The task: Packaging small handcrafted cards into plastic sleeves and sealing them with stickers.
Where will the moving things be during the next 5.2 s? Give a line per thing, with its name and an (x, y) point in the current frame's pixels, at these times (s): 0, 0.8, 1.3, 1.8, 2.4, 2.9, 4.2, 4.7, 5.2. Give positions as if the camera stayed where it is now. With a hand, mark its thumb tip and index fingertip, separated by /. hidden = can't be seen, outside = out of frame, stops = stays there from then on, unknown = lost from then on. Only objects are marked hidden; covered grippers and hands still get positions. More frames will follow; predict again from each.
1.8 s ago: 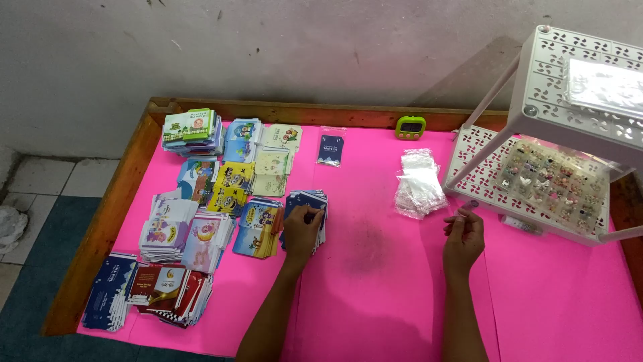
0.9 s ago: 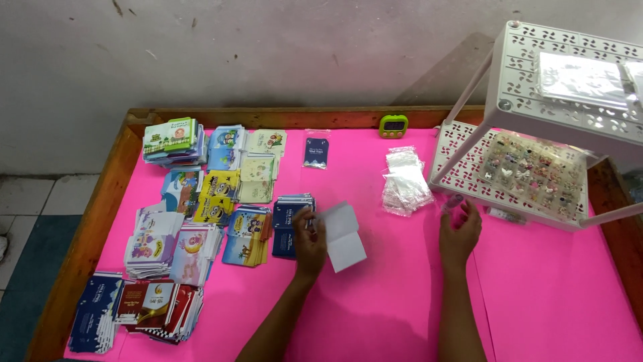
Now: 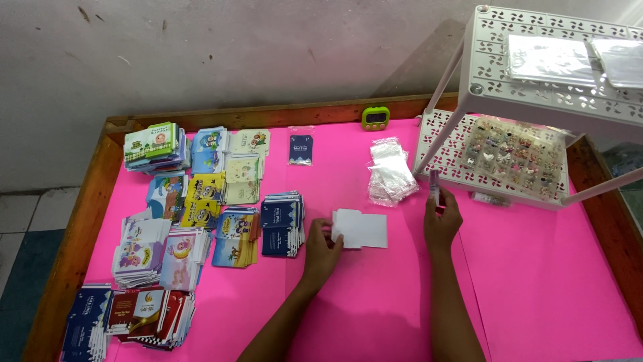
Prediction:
small glue stick: (434, 187) (357, 223) (338, 239) (334, 228) (332, 220) (332, 217) (334, 245) (333, 223) (335, 235)
left hand: (341, 236)/(331, 225) (337, 246)/(333, 232) (332, 250)/(331, 228) (332, 252)/(328, 226) (332, 253)/(327, 227) (331, 251)/(327, 226) (327, 242)/(332, 231) (335, 246)/(328, 228) (333, 248)/(328, 229)
right hand: (432, 198)/(437, 189) (352, 229)/(353, 221) (340, 248)/(338, 235) (335, 239)/(334, 224) (335, 231)/(331, 216) (336, 227)/(331, 214) (339, 252)/(331, 239) (339, 232)/(333, 220) (340, 243)/(336, 231)

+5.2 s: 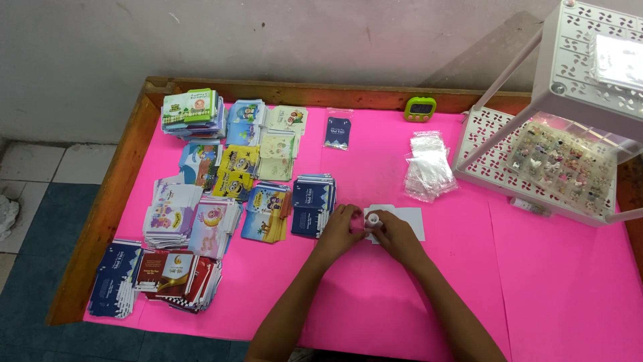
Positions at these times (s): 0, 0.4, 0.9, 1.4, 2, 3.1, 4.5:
small glue stick: (372, 220) (370, 205) (375, 229) (390, 237) (394, 237) (410, 233) (421, 205)
left hand: (364, 233)/(360, 213) (362, 236)/(360, 213) (361, 233)/(364, 216) (365, 234)/(364, 218) (365, 234)/(363, 217) (364, 233)/(375, 230) (375, 236)/(375, 231)
right hand: (373, 229)/(369, 217) (370, 216)/(367, 204) (376, 237)/(371, 224) (392, 248)/(385, 235) (396, 250)/(390, 235) (405, 244)/(405, 229) (419, 216)/(421, 203)

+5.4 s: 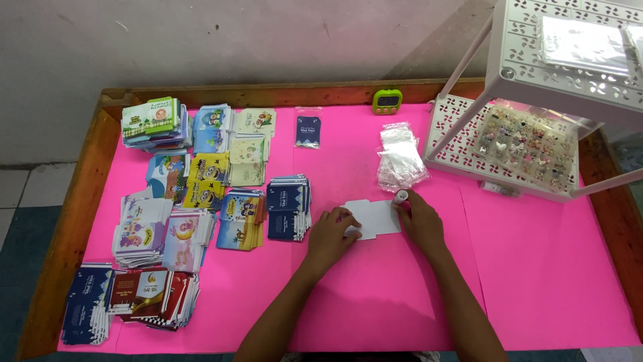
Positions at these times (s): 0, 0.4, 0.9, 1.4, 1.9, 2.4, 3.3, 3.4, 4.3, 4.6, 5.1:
small glue stick: (400, 197) (401, 207) (400, 199) (393, 218) (356, 234) (378, 229) (364, 233) (357, 234) (364, 237) (382, 224) (372, 233)
right hand: (398, 209)/(401, 196) (398, 218)/(399, 204) (397, 211)/(399, 197) (388, 231)/(389, 216) (357, 242)/(353, 231) (380, 241)/(377, 229) (366, 243)/(362, 232) (360, 244)/(355, 234) (365, 246)/(359, 236) (381, 236)/(379, 223) (371, 244)/(368, 231)

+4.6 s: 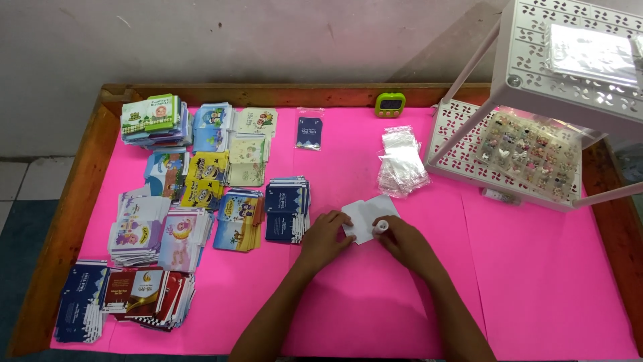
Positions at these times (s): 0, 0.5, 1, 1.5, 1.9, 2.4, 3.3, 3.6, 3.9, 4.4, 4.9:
small glue stick: (381, 227) (370, 236) (376, 234) (355, 234) (344, 214) (352, 225) (343, 206) (347, 213) (353, 226) (353, 232) (343, 209)
left hand: (351, 238)/(350, 226) (353, 243)/(351, 227) (355, 244)/(351, 227) (342, 237)/(348, 221) (341, 236)/(339, 214) (346, 235)/(340, 209) (345, 237)/(338, 209) (344, 235)/(340, 209) (341, 235)/(343, 213) (338, 228)/(343, 213) (342, 234)/(337, 208)
right hand: (379, 239)/(377, 226) (369, 247)/(366, 234) (377, 245)/(374, 234) (356, 244)/(350, 232) (344, 223)/(342, 211) (353, 233)/(346, 223) (344, 215)/(339, 205) (347, 223)/(344, 211) (354, 235)/(348, 226) (355, 241)/(349, 231) (342, 217)/(339, 206)

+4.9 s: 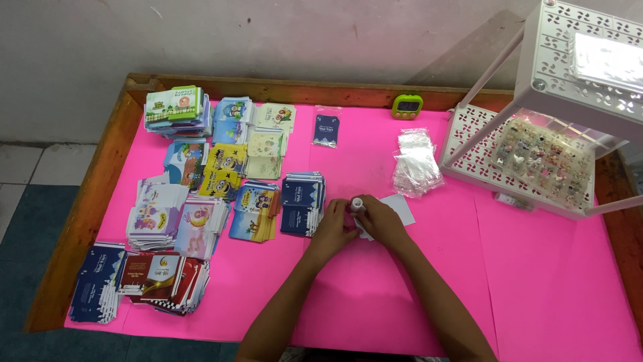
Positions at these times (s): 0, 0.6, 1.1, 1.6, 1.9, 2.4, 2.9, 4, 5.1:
small glue stick: (357, 206) (369, 233) (360, 209) (364, 217) (369, 231) (359, 209) (355, 201) (386, 221) (383, 222)
right hand: (356, 214)/(353, 203) (369, 242)/(365, 231) (362, 218)/(357, 205) (363, 226)/(360, 215) (371, 240)/(366, 230) (362, 219)/(359, 208) (354, 210)/(353, 200) (378, 230)/(377, 222) (377, 230)/(375, 222)

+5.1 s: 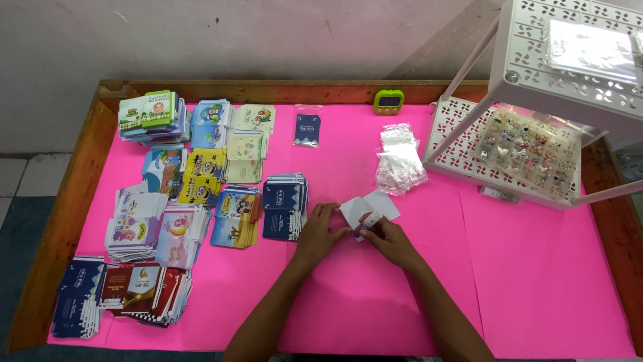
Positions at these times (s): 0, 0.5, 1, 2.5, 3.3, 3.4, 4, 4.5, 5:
small glue stick: (368, 222) (367, 220) (360, 224) (350, 205) (359, 227) (360, 229) (358, 220) (359, 214) (351, 214)
left hand: (347, 229)/(339, 207) (350, 231)/(345, 215) (354, 237)/(345, 213) (352, 234)/(339, 208) (341, 228)/(346, 216) (341, 228)/(346, 216) (334, 224)/(345, 216) (344, 225)/(343, 213) (349, 230)/(341, 212)
right hand: (361, 231)/(360, 223) (361, 229)/(361, 224) (356, 234)/(355, 224) (350, 216)/(348, 206) (360, 235)/(356, 225) (360, 238)/(357, 227) (360, 231)/(356, 223) (357, 226)/(355, 216) (351, 221)/(349, 212)

